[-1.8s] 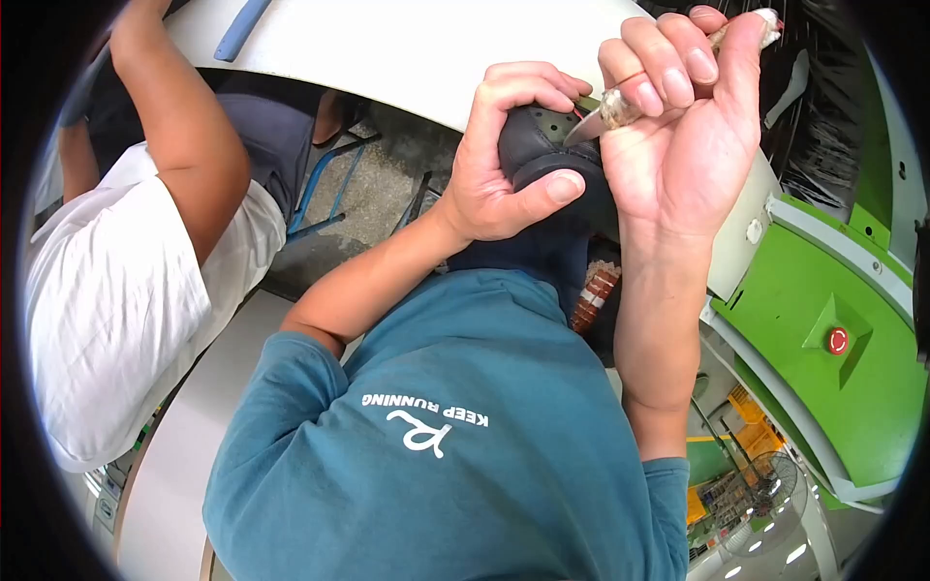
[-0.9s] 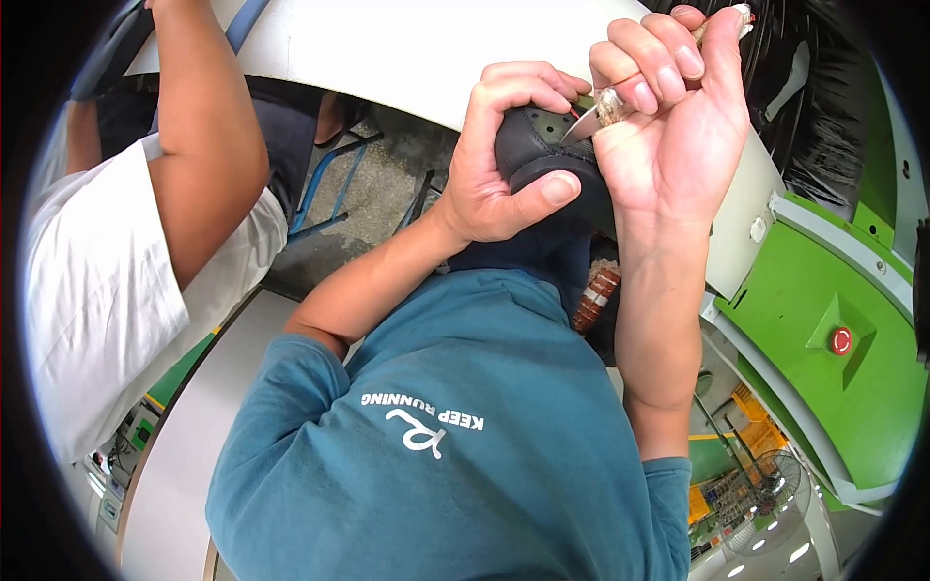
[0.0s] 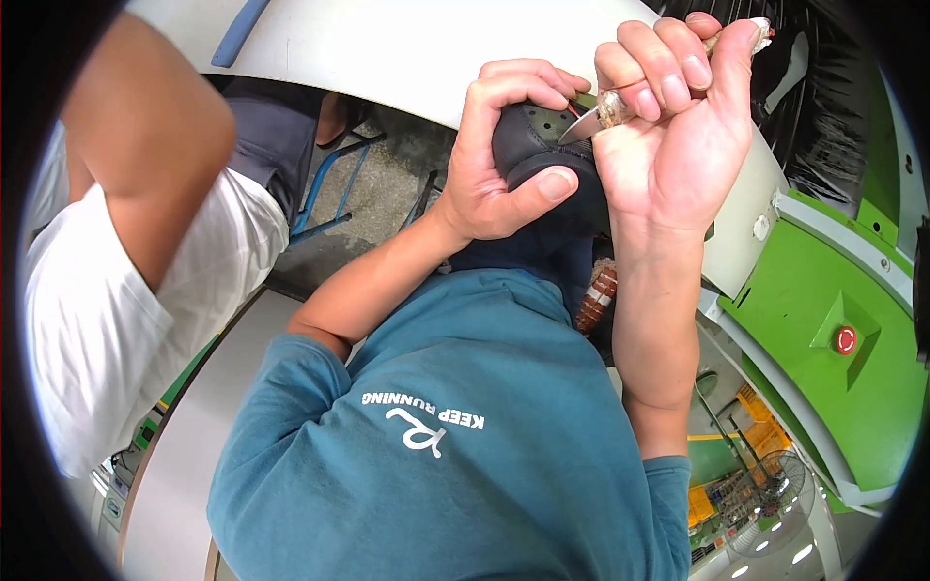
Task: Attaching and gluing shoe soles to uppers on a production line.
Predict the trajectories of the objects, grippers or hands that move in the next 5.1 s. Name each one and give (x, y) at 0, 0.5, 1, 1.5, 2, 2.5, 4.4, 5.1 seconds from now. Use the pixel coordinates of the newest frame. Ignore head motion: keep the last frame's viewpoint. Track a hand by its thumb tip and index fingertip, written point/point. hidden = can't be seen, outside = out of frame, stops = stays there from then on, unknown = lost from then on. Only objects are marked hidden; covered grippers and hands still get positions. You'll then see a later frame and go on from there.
black perforated shoe with sole on green last: (544, 151) (543, 151) (541, 150) (539, 149) (548, 156) (553, 164) (552, 169) (573, 164)
knife with tape-wrapped handle: (654, 87) (649, 82) (644, 87) (633, 83) (604, 67) (634, 74) (633, 68) (665, 75)
right hand: (765, 38)/(708, 33) (757, 21)/(703, 8) (746, 24)/(696, 14) outside outside outside/(676, 11) outside/(660, 6) outside/(698, 6)

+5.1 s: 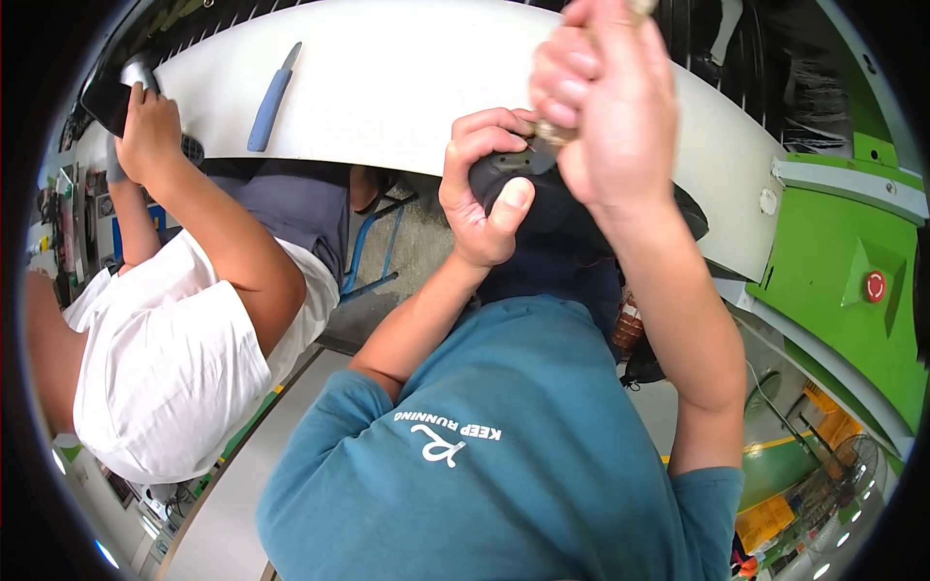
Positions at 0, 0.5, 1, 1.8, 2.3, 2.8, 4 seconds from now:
black perforated shoe with sole on green last: (549, 186) (599, 188) (605, 193) (600, 195) (607, 176) (605, 167) (646, 154)
knife with tape-wrapped handle: (581, 87) (768, 221) (750, 230) stops
left hand: (534, 186)/(514, 140) (509, 181)/(518, 130) (548, 186)/(504, 127) (560, 192)/(512, 125) (559, 153)/(521, 95) (553, 124)/(509, 62) (599, 192)/(599, 140)
right hand: outside/(600, 12) (760, 215)/(765, 215) (681, 217)/(707, 193) (648, 219)/(659, 153) (705, 189)/(690, 164) (689, 194)/(681, 175) (671, 203)/(701, 186)

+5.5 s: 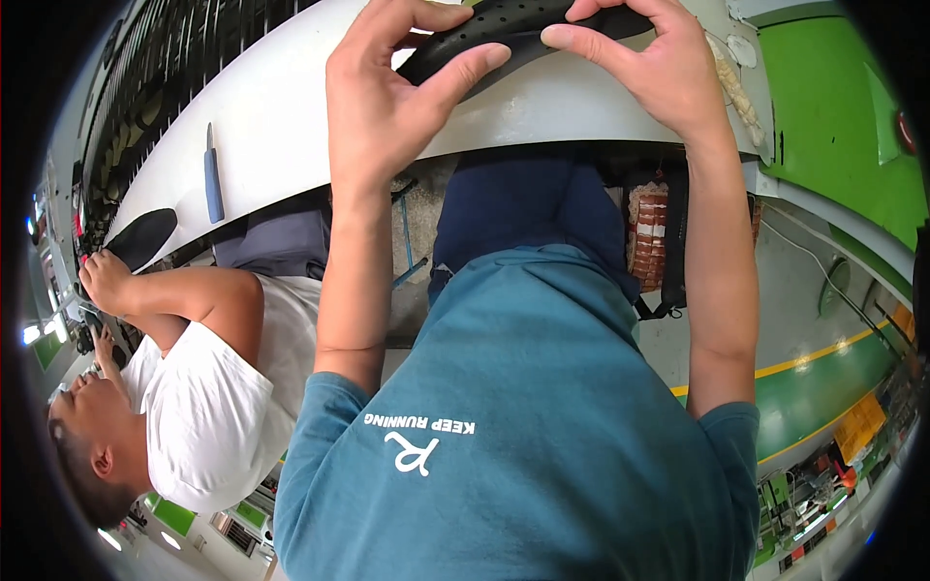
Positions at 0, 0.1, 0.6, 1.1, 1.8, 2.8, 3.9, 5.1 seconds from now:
black perforated shoe with sole on green last: (516, 29) (520, 28) (540, 5) outside (610, 2) (391, 55) (349, 62) hidden
left hand: (511, 47)/(464, 20) (501, 45)/(462, 21) (502, 57)/(467, 28) (500, 58)/(455, 33) (499, 53)/(447, 27) (460, 134)/(384, 37) (441, 115)/(403, 56) unknown
right hand: (550, 41)/(591, 21) (555, 37)/(594, 19) (559, 36)/(600, 2) (585, 37)/(636, 16) (599, 42)/(635, 33) (523, 80)/(486, 1) (521, 60)/outside (644, 43)/(651, 27)

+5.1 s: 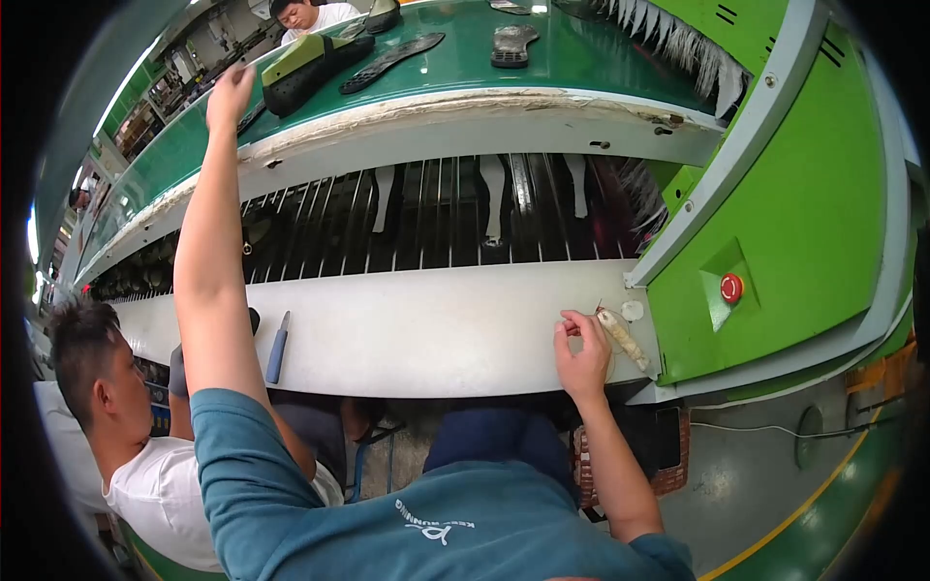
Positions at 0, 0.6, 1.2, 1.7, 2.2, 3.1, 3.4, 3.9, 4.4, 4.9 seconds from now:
flat black shoe sole: (250, 116) (230, 95) (495, 357) (505, 351) (541, 325) (549, 330) (548, 337) stops
black soleless shoe upper on green last: (493, 199) (493, 199) (493, 199) (493, 199) (464, 207) (478, 327) (482, 359) (489, 364) (474, 362) (464, 355)
left hand: (256, 74)/(242, 75) (197, 115)/(200, 116) (400, 296)/(500, 277) (454, 257)/(522, 302) (458, 155)/(453, 141) (478, 286)/(461, 256) (513, 317)/(502, 281) (505, 310)/(511, 284) (493, 309)/(501, 283) (492, 323)/(498, 291)
right hand: (560, 327)/(564, 315) (554, 327)/(557, 316) (521, 356)/(509, 341) (524, 360)/(506, 345) (545, 332)/(539, 328) (555, 314)/(545, 316) (558, 304)/(548, 304) (559, 298)/(550, 296) (558, 306)/(551, 303) (564, 295)/(554, 294)

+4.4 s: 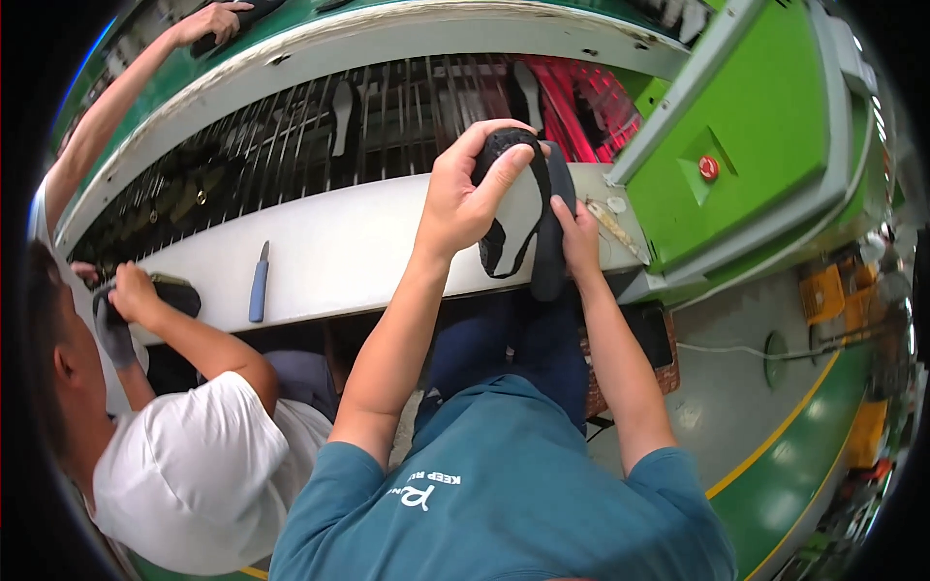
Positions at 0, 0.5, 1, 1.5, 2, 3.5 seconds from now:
knife with tape-wrapped handle: (613, 228) (613, 228) (607, 220) (650, 172) (674, 96) (627, 96)
flat black shoe sole: (554, 221) (556, 222) (552, 201) stops
black soleless shoe upper on green last: (511, 200) (504, 187) (503, 190) (526, 186) (538, 177) (539, 166)
left hand: (525, 151)/(527, 133) (527, 161)/(527, 139) (535, 170)/(533, 144) (543, 175)/(541, 149) (554, 178)/(551, 151) (566, 181)/(562, 152)
right hand: (553, 197)/(543, 198) (557, 188)/(546, 190) (601, 219)/(611, 201) (646, 187)/(649, 163) (747, 81)/(703, 40) (737, 51)/(688, 42)

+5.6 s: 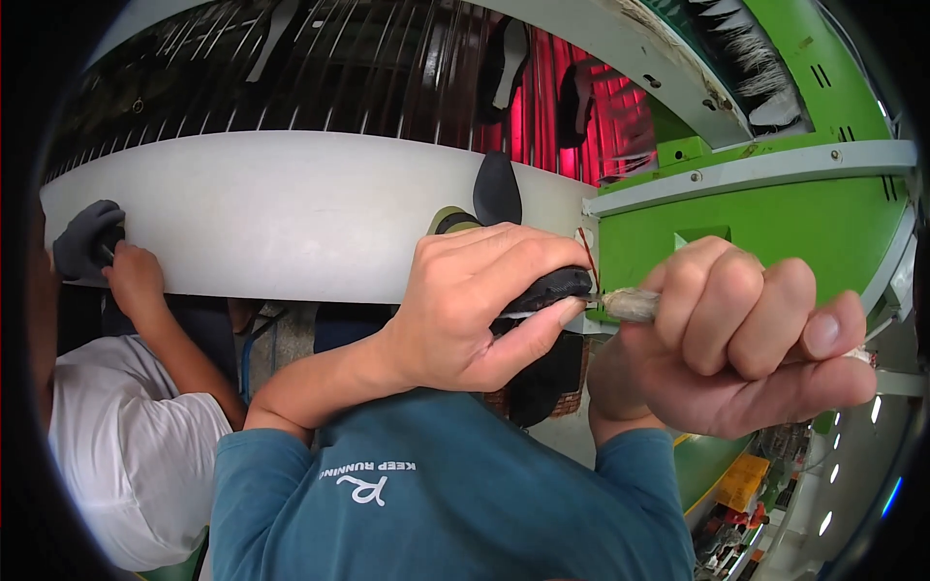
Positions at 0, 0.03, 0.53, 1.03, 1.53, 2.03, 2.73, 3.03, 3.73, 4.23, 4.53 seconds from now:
knife with tape-wrapped handle: (697, 317) (701, 319) (712, 295) (712, 305) (694, 384) (654, 401) (690, 309) (696, 280) (624, 260) (719, 293) (724, 328)
black soleless shoe upper on green last: (523, 283) (526, 284) (529, 310) (542, 320) (545, 308) (548, 298) (548, 276) (553, 298) (561, 337) (566, 303) (569, 295)
left hand: (557, 303)/(576, 261) (558, 302)/(578, 261) (564, 322)/(581, 288) (565, 336)/(590, 302) (564, 319)/(587, 286) (565, 318)/(590, 273) (573, 291)/(590, 259) (576, 310)/(595, 279) (585, 355)/(610, 326) (586, 308)/(604, 272) (591, 295)/(612, 259)
right hand: (858, 408)/(826, 349) (855, 412)/(823, 353) (836, 292)/(811, 294) (833, 284)/(815, 293) (790, 470)/(760, 438) (721, 521)/(711, 472) (819, 383)/(771, 348) (816, 268)/(778, 268) (677, 155)/(664, 173) (820, 263)/(800, 285) (823, 359)/(791, 354)

